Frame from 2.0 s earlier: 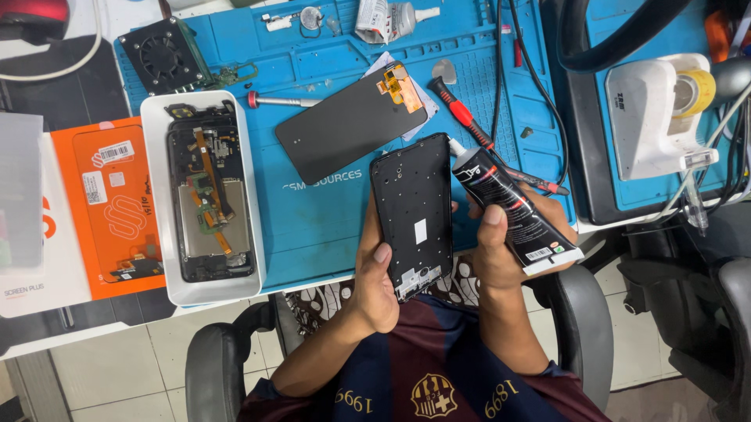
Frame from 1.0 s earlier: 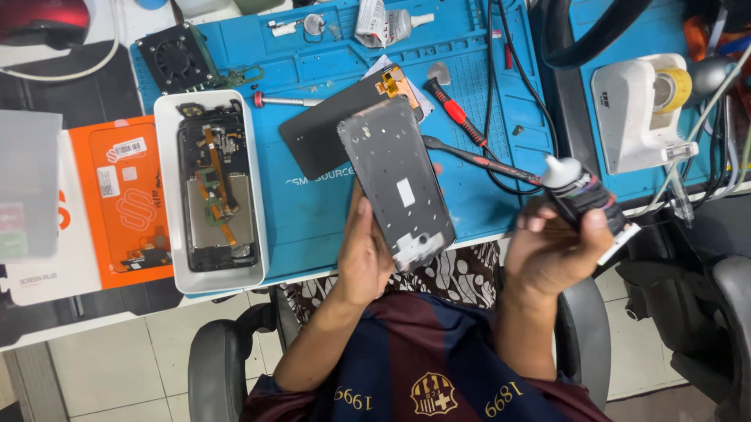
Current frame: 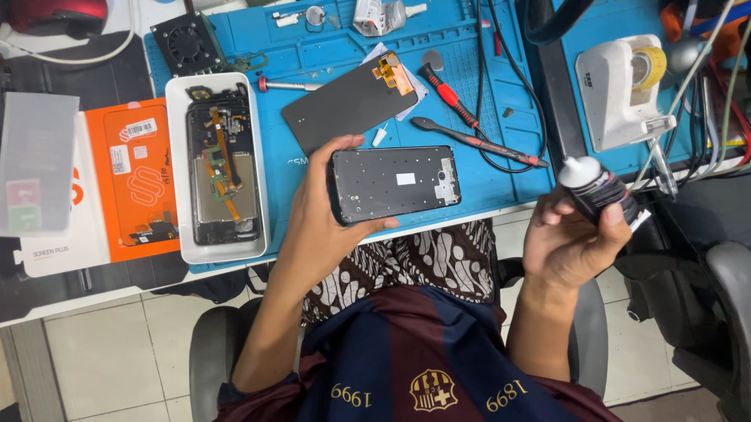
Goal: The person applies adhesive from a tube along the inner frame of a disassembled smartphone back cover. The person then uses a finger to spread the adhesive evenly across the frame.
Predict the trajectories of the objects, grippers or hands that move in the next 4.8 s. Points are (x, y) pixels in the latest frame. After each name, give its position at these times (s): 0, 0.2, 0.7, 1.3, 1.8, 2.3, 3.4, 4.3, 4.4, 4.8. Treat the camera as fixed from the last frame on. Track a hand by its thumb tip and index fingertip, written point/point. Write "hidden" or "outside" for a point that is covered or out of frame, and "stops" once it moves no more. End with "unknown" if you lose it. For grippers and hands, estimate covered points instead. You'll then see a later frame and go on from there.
black adhesive tube: (601, 197) (620, 180) (608, 187) (591, 155) (541, 163) (542, 173) (574, 214) (579, 224) (571, 220) (546, 177)
small white tube cap: (379, 137) (379, 137) (379, 137) hidden hidden (467, 243) (483, 228) (468, 221) (469, 220) hidden
left hand: (399, 223)/(348, 140) (386, 225)/(340, 151) (375, 243)/(329, 155) (398, 134)/(386, 123) (472, 239)/(471, 193) (476, 260)/(473, 220) (472, 241)/(483, 207) (476, 233)/(473, 215) (469, 232)/(464, 210) (433, 246)/(417, 165)
right hand: (617, 209)/(593, 181) (628, 198)/(600, 179) (607, 198)/(608, 165) (602, 169)/(572, 152) (561, 187)/(513, 170) (552, 201)/(514, 177) (533, 240)/(529, 196) (517, 243)/(527, 203) (515, 238)/(519, 203) (481, 197)/(518, 147)

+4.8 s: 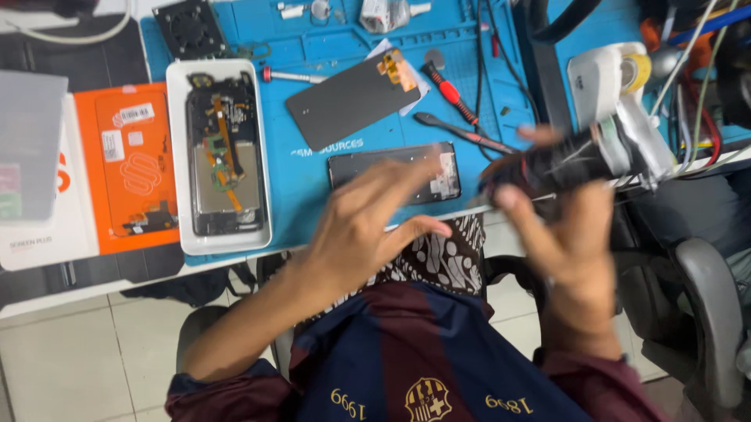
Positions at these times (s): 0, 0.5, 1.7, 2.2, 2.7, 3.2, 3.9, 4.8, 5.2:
black smartphone frame: (393, 177) (395, 174) (431, 210) (427, 126) (377, 130) (366, 123) (373, 113) (370, 116) (390, 124)
black adhesive tube: (563, 164) (501, 72) (514, 76) stops
left hand: (448, 233)/(436, 150) (357, 218)/(317, 121) (397, 124)/(495, 170) (352, 97)/(467, 43) (315, 129)/(402, 40) (296, 122)/(393, 39) (310, 112)/(412, 44) (303, 92)/(408, 37) (318, 89)/(444, 46)
right hand: (499, 183)/(535, 135) (479, 99)/(532, 88) (491, 215)/(480, 150) (523, 215)/(604, 145) (452, 271)/(470, 222) (529, 239)/(570, 203) (602, 196)/(577, 207) (523, 191)/(511, 197) (464, 269)/(458, 233)

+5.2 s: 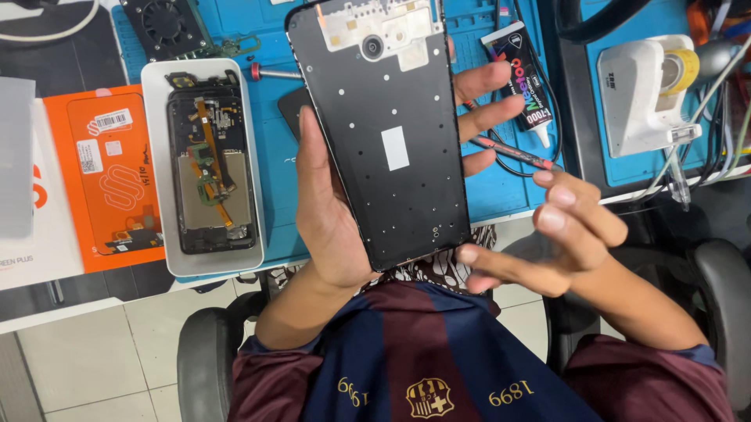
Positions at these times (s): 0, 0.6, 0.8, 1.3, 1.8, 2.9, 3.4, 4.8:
black smartphone frame: (381, 129) (398, 128) (429, 134) (431, 140) (438, 141) (451, 153) (451, 157) (450, 168)
left hand: (292, 104)/(441, 49) (317, 89)/(448, 76) (354, 85)/(480, 96) (373, 89)/(480, 95) (384, 100)/(487, 106) (402, 112)/(468, 119) (402, 119)/(475, 126) (395, 127)/(449, 138)
right hand: (461, 291)/(455, 254) (440, 272)/(436, 255) (452, 273)/(444, 261) (481, 266)/(479, 215) (472, 294)/(461, 240) (492, 291)/(492, 215) (504, 298)/(495, 212) (494, 304)/(488, 205)

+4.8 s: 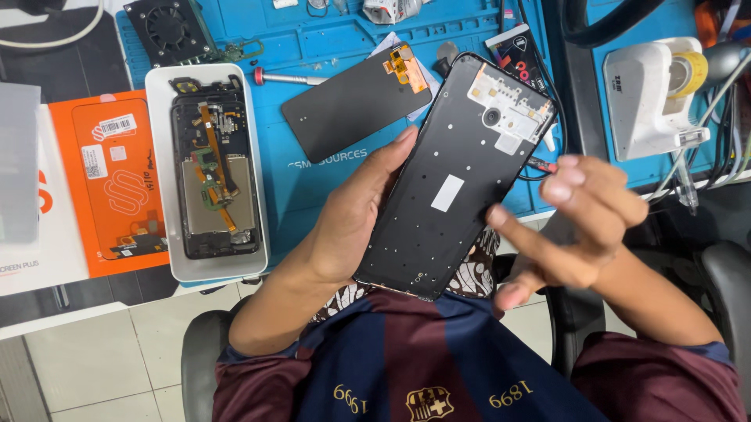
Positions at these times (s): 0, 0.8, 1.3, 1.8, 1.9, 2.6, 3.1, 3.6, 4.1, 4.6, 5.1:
black smartphone frame: (455, 177) (456, 180) (458, 183) (457, 190) (459, 190) (435, 175) (430, 172) (432, 209) (428, 238) (428, 225) (430, 219)
left hand: (400, 136)/(455, 146) (404, 137)/(468, 153) (403, 141)/(472, 150) (400, 143)/(472, 153) (403, 139)/(474, 154) (367, 138)/(453, 142) (359, 138)/(451, 136) (362, 173)/(449, 184) (372, 196)/(446, 210) (382, 178)/(462, 201) (391, 169)/(464, 198)
right hand: (498, 315)/(493, 214) (505, 340)/(485, 248) (495, 285)/(480, 227) (503, 280)/(499, 224) (537, 266)/(550, 182) (497, 372)/(581, 265) (491, 367)/(581, 252) (576, 207)/(614, 216) (557, 205)/(561, 205) (559, 181)/(548, 181) (487, 289)/(488, 236)

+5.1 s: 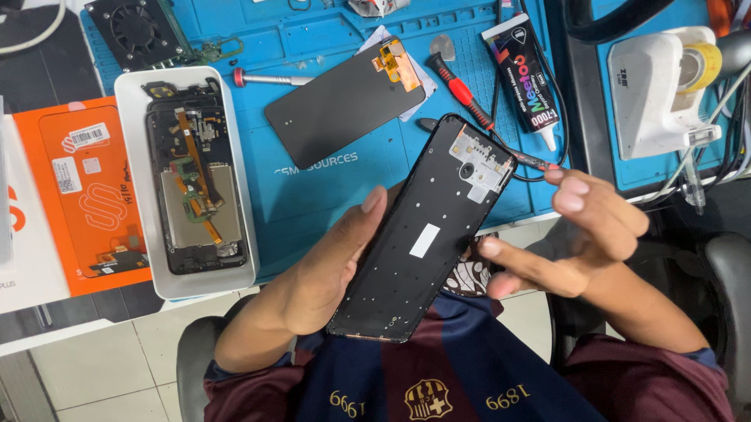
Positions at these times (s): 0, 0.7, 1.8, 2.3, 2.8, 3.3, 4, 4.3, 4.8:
black smartphone frame: (422, 229) (419, 230) (412, 232) (407, 238) (408, 240) (410, 244) (408, 256) (408, 257) (412, 252)
left hand: (378, 179)/(458, 203) (374, 189)/(445, 219) (372, 207)/(446, 180) (372, 215)/(442, 184) (376, 214)/(448, 193) (378, 222)/(437, 188) (373, 235)/(447, 198) (370, 242)/(443, 197) (391, 316)/(419, 197)
right hand: (483, 296)/(484, 241) (529, 217)/(570, 211) (461, 293)/(457, 254) (496, 267)/(500, 205) (487, 283)/(487, 217) (490, 294)/(484, 227) (519, 296)/(516, 212) (514, 290)/(512, 217) (501, 326)/(511, 248)

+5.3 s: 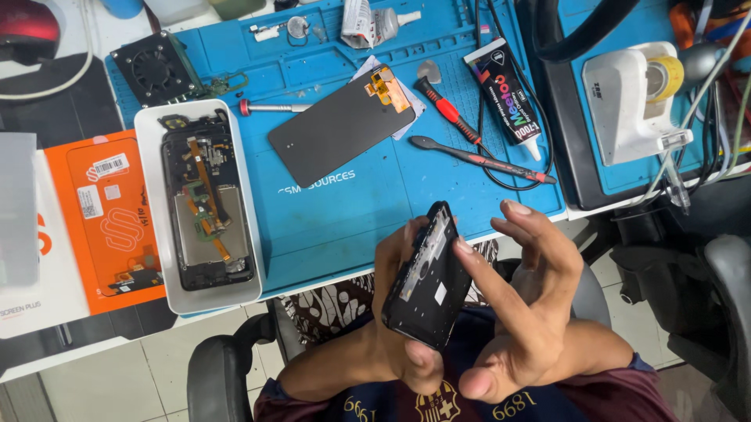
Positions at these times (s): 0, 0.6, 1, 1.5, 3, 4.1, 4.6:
black smartphone frame: (428, 278) (391, 236) (376, 231) (378, 237) (377, 242) (381, 278) (380, 275)
left hand: (423, 349)/(412, 236) (387, 291)/(384, 200) (376, 283)/(369, 195) (394, 287)/(394, 218) (332, 264)/(393, 211) (334, 286)/(388, 219) (329, 282)/(384, 222)
right hand: (479, 383)/(470, 248) (393, 299)/(405, 198) (377, 286)/(386, 189) (370, 284)/(374, 179) (451, 263)/(413, 162) (436, 278)/(424, 186) (443, 317)/(427, 236)

